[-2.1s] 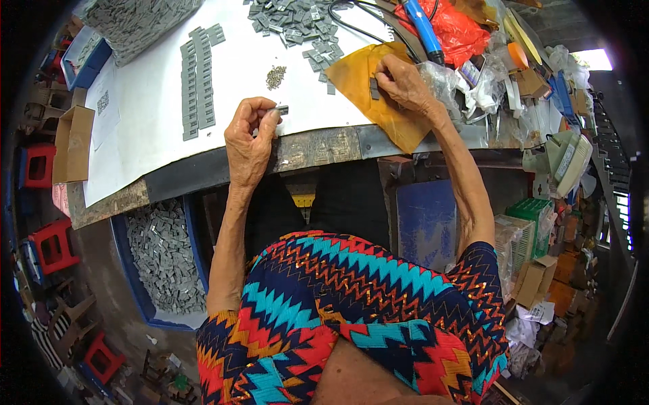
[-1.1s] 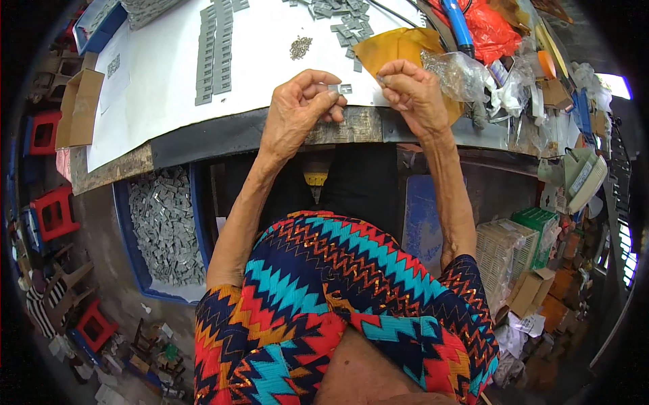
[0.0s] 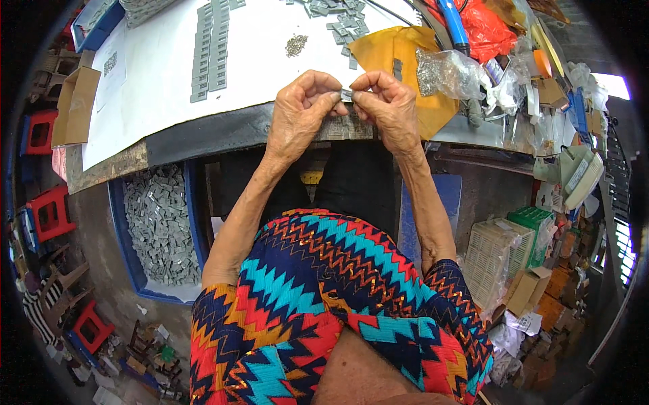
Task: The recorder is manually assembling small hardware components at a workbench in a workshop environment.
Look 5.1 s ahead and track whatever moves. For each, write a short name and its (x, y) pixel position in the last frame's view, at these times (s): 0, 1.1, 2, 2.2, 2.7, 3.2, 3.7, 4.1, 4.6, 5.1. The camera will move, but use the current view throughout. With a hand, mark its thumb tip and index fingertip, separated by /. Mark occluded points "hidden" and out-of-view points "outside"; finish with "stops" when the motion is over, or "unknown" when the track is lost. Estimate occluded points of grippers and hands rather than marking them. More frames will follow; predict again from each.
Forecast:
small gray plastic piece: (346, 96) (336, 95) (333, 94) (325, 93) (307, 78) (254, 23) (253, 22) (245, 14) (242, 11) (238, 9)
left hand: (338, 97)/(341, 87) (333, 94)/(334, 84) (326, 99)/(326, 89) (321, 96)/(318, 84) (303, 82)/(302, 72) (255, 27)/(250, 24) (254, 26)/(249, 23) (245, 18)/(242, 16) (236, 13)/(237, 10) (289, 5)/outside
right hand: (356, 95)/(352, 87) (350, 93)/(349, 89) (347, 89)/(345, 86) (340, 85)/(338, 84) (325, 73)/(322, 72) (349, 85)/(346, 78) (348, 90)/(344, 82) stops

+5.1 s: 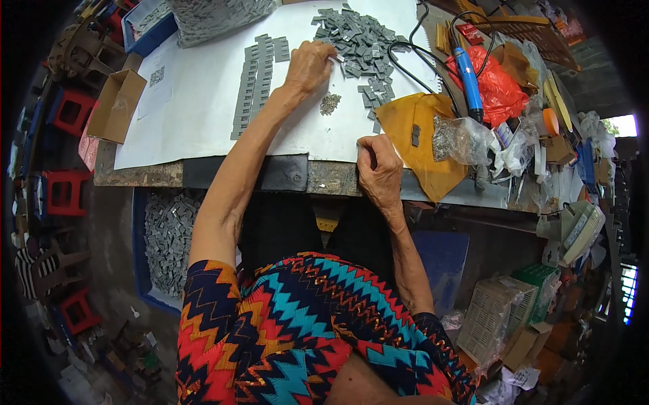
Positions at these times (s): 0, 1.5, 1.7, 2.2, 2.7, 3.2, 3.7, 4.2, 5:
small gray plastic piece: (336, 59) (322, 124) (326, 130) (328, 133) stops
left hand: (327, 60)/(332, 55) (323, 127)/(322, 117) (325, 136)/(327, 126) (327, 139)/(328, 129) stops
right hand: (367, 150)/(365, 145) (433, 128)/(431, 126) (425, 123)/(425, 121) (420, 123)/(424, 121) (421, 123)/(425, 120) (421, 123)/(425, 122) (420, 122)/(425, 122) (421, 121)/(426, 121) (430, 114)/(429, 123)

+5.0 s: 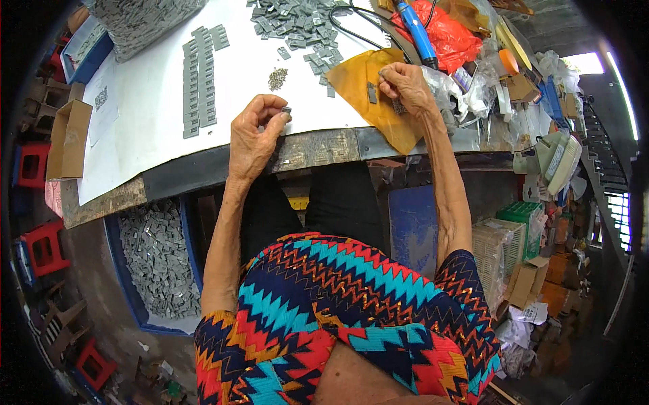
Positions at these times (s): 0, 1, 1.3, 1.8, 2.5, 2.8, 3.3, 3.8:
small gray plastic piece: (286, 110) (300, 108) (314, 110) (342, 119) hidden hidden hidden hidden
tiny metal spring clip: (381, 77) (363, 88) (338, 112) (361, 127) hidden hidden hidden hidden
left hand: (284, 115)/(285, 106) (300, 108)/(304, 93) (316, 117)/(316, 98) (338, 124)/(345, 112) (347, 166)/(347, 162) (344, 164)/(342, 155) (341, 141)/(340, 136) (346, 182)/(345, 177)
right hand: (383, 70)/(383, 79) (369, 88)/(364, 83) (344, 111)/(339, 105) (365, 130)/(361, 124) (374, 177)/(369, 170) (355, 182)/(347, 176) (337, 188)/(328, 181) (329, 182)/(321, 178)

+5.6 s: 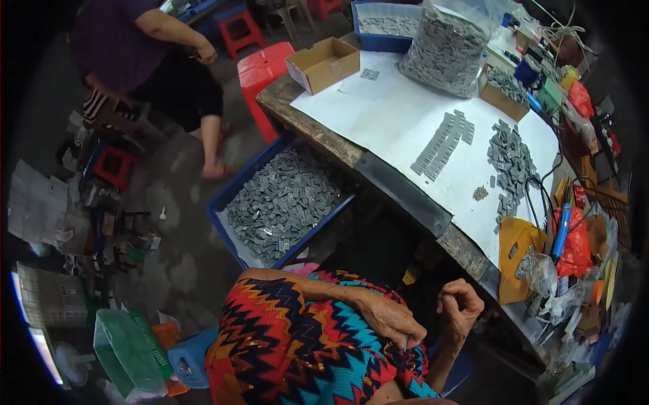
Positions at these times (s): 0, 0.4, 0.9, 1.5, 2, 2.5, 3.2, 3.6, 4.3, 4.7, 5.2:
small gray plastic piece: hidden hidden hidden hidden (424, 322) (426, 315) (425, 309) (425, 309) (424, 306) stops
left hand: (402, 351)/(406, 345) (405, 346)/(405, 339) (408, 347)/(405, 339) (399, 349)/(395, 342) (428, 323)/(422, 321) (430, 313)/(429, 312) (427, 309)/(428, 309) (428, 310)/(429, 308) (426, 307)/(427, 305) stops

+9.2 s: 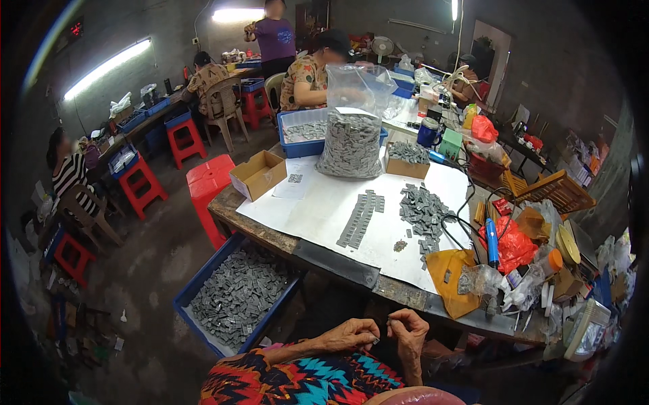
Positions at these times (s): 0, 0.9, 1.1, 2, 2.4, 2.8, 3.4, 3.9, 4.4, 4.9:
small gray plastic piece: (375, 340) (374, 341) (374, 341) hidden hidden hidden hidden (379, 353) (382, 337) (383, 336)
left hand: (375, 339)/(378, 339) (374, 338)/(375, 340) (375, 338)/(376, 341) (373, 347)/(372, 349) (378, 362)/(374, 365) (379, 366)/(374, 369) (370, 370)/(367, 374) (381, 348)/(380, 354) (383, 334)/(384, 336) (382, 333)/(385, 335)

